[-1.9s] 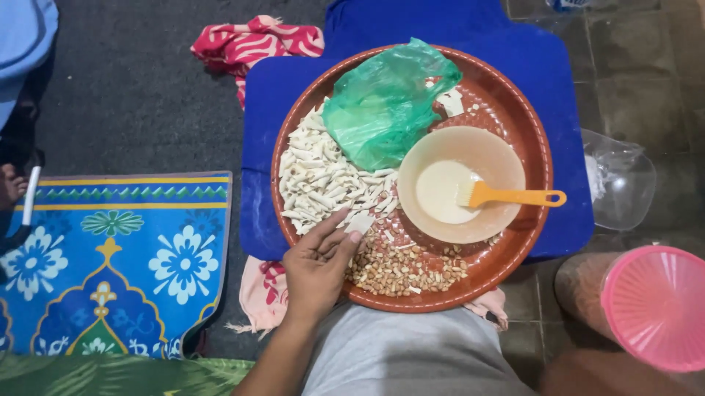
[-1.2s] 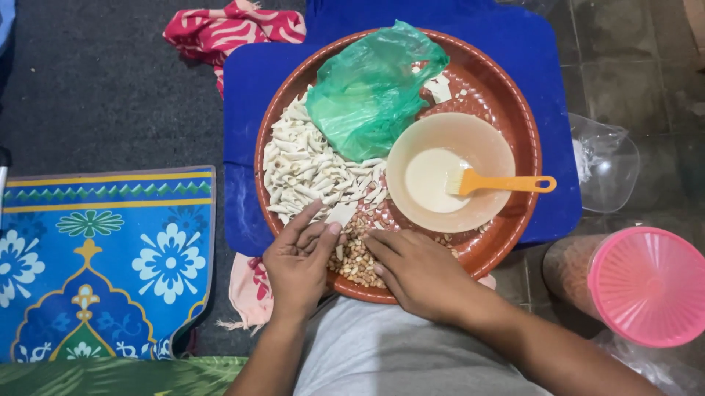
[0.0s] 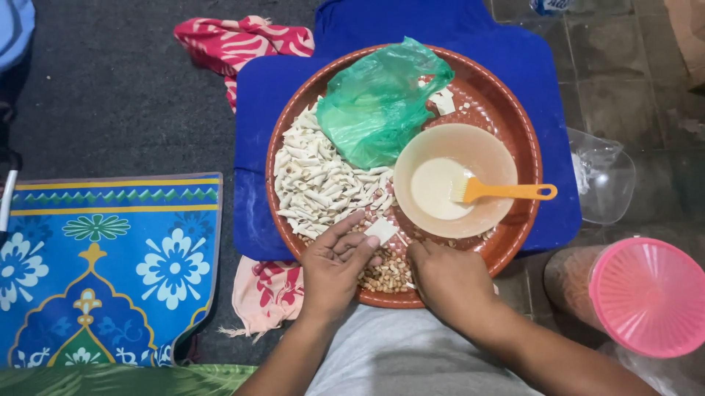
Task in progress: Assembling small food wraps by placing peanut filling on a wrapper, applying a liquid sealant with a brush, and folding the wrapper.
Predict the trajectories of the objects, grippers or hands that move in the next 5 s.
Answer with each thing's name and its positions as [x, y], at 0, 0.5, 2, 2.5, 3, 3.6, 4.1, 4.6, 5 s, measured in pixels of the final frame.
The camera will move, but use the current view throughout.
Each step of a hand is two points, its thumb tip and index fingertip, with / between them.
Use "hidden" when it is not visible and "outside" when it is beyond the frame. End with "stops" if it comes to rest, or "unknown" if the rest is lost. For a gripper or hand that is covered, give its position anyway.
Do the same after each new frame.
small white dough wrapper: [381, 230] [405, 235] [406, 236] [408, 236] [409, 245] [410, 245] [406, 238] [396, 211] [408, 196]
left hand: [374, 241]/[363, 213] [397, 246]/[386, 217] [405, 254]/[386, 227] [402, 252]/[379, 225] [402, 256]/[374, 234] [405, 252]/[375, 236] [404, 243]/[373, 226] [392, 217]/[361, 202] [406, 204]/[374, 189]
right hand: [420, 263]/[421, 262] [421, 258]/[416, 250] [422, 257]/[413, 242] [426, 257]/[410, 243] [428, 250]/[424, 225] [424, 255]/[416, 240] [428, 247]/[420, 236] [544, 191]/[581, 173] [500, 192]/[501, 184]

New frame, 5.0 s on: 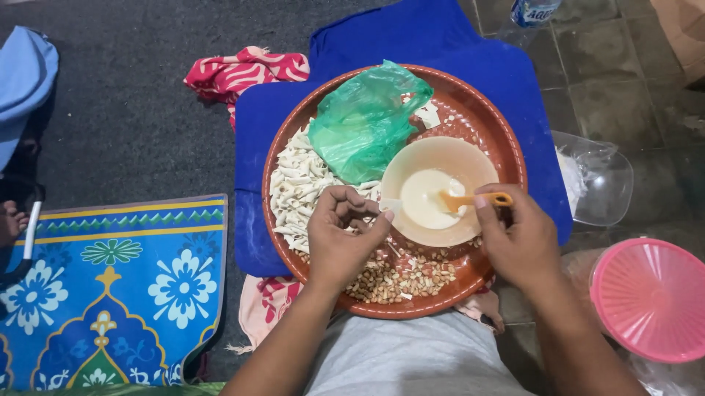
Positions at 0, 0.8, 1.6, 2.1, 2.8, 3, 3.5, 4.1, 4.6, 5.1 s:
small white dough wrapper: [391, 208] [414, 207] [425, 208] [426, 207] [428, 206] [424, 203] [416, 205] [419, 205] [419, 205] [432, 222]
orange pastry brush: [470, 200] [511, 217] [508, 188] [496, 192] [503, 195] [500, 203] [485, 197] [494, 196] [490, 193] [489, 188]
left hand: [389, 215]/[359, 203] [410, 206]/[386, 198] [419, 205]/[391, 188] [424, 206]/[395, 187] [424, 205]/[397, 185] [421, 203]/[394, 183] [411, 203]/[387, 184] [414, 203]/[390, 187] [413, 202]/[388, 186] [425, 227]/[400, 197]
right hand: [482, 199]/[483, 191] [531, 227]/[522, 214] [545, 192]/[533, 184] [530, 192]/[520, 186] [540, 195]/[527, 190] [536, 201]/[524, 197] [504, 191]/[498, 184] [532, 185]/[519, 183] [512, 178]/[506, 176] [456, 227]/[447, 203]

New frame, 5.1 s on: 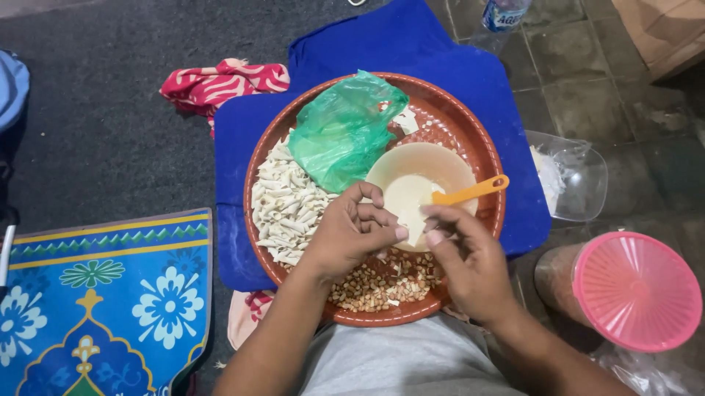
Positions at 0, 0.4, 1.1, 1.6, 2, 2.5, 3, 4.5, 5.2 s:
small white dough wrapper: [412, 230] [411, 229] [409, 230] [407, 231] [408, 236] [410, 240] [411, 238] [412, 239] [417, 260]
left hand: [405, 235]/[380, 206] [400, 234]/[377, 207] [405, 237]/[381, 207] [401, 238]/[380, 212] [404, 244]/[382, 215] [403, 248]/[387, 214] [409, 245]/[384, 219] [407, 254]/[388, 230] [412, 269]/[392, 260]
right hand: [436, 234]/[426, 210] [424, 233]/[418, 224] [416, 233]/[411, 227] [417, 237]/[412, 230] [419, 239]/[413, 234] [420, 243]/[414, 239] [427, 255]/[416, 234] [421, 257]/[417, 238] [431, 263]/[418, 250]

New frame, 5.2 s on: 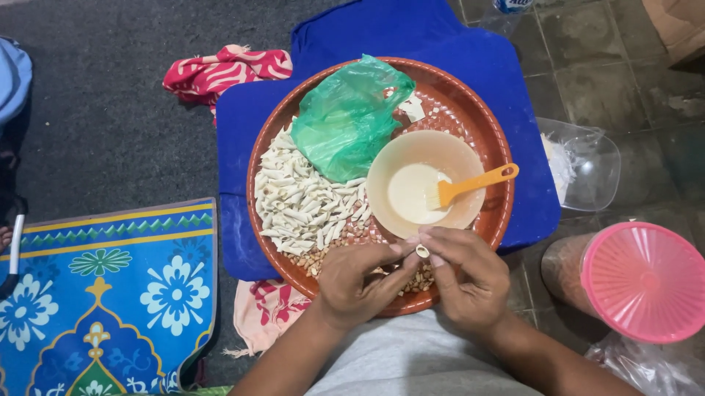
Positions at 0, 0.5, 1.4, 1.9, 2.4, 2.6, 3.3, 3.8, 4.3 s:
small white dough wrapper: [422, 251] [415, 242] [366, 223] [327, 265] stops
left hand: [417, 260]/[396, 251] [411, 254]/[398, 249] [369, 230]/[348, 205] [292, 224]/[258, 208] [274, 191]/[272, 180] [281, 189]/[282, 181] [334, 266]/[327, 261] [342, 268]/[352, 258] [339, 249]/[342, 234]
right hand: [436, 254]/[423, 241] [447, 247]/[439, 236] [445, 251]/[440, 244] [441, 253]/[439, 250] [419, 267]/[408, 270] [418, 270]/[405, 271] [392, 290]/[382, 276] [387, 299]/[398, 299] [391, 294]/[406, 297]

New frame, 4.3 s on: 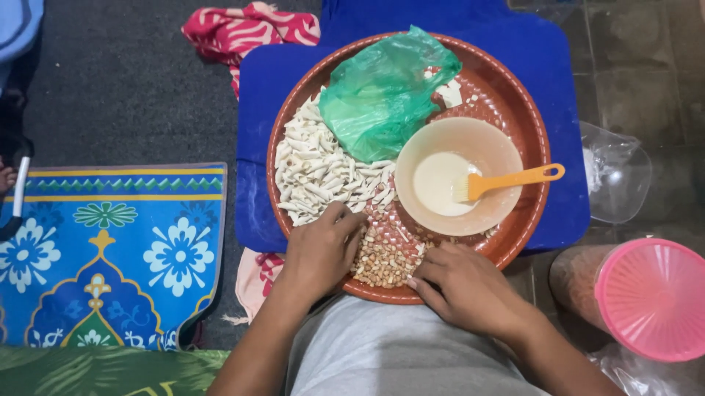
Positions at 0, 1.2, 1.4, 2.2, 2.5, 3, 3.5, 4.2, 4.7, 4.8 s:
green plastic bag: [384, 95] [384, 79] [392, 89] [356, 102] [355, 101] [356, 104] [355, 104] [354, 101] [383, 96] [384, 100]
left hand: [361, 230]/[365, 216] [440, 79]/[426, 90] [392, 83]/[375, 97] [342, 132]/[330, 138] [341, 136]/[328, 140] [336, 137]/[322, 140] [331, 134]/[316, 141] [332, 122]/[322, 131] [411, 72]/[413, 86] [431, 83]/[428, 106]
right hand: [410, 282]/[424, 286] [422, 287]/[428, 293] [442, 238]/[447, 250] [352, 108]/[359, 108] [347, 108]/[354, 107] [349, 123]/[357, 126] [356, 123]/[361, 132] [361, 106]/[364, 115] [481, 98]/[475, 95] [492, 103]/[490, 101]

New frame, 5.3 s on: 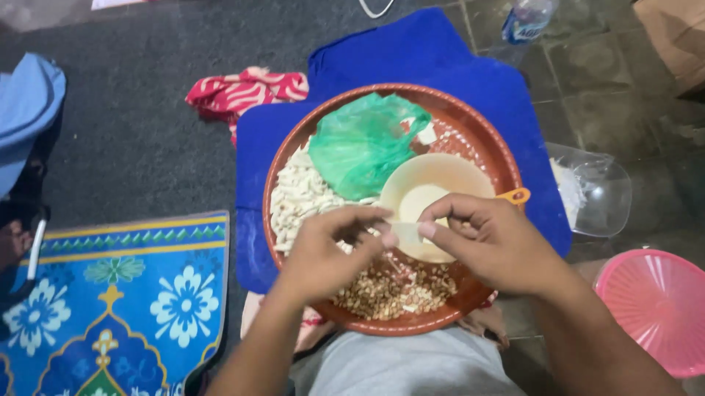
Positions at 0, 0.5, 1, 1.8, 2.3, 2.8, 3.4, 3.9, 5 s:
small white dough wrapper: [407, 233] [381, 261] [395, 270] [402, 269] stops
left hand: [393, 246]/[392, 214] [372, 269]/[370, 262] [388, 279]/[384, 271] [395, 290]/[395, 267] [395, 288]/[391, 270] [395, 287]/[382, 272] [392, 285]/[382, 269] [395, 290]/[379, 268] [396, 287]/[377, 257]
right hand: [423, 231]/[413, 226] [413, 264]/[401, 232] [404, 279]/[402, 266] [407, 277]/[409, 267] [409, 282]/[407, 272] stops

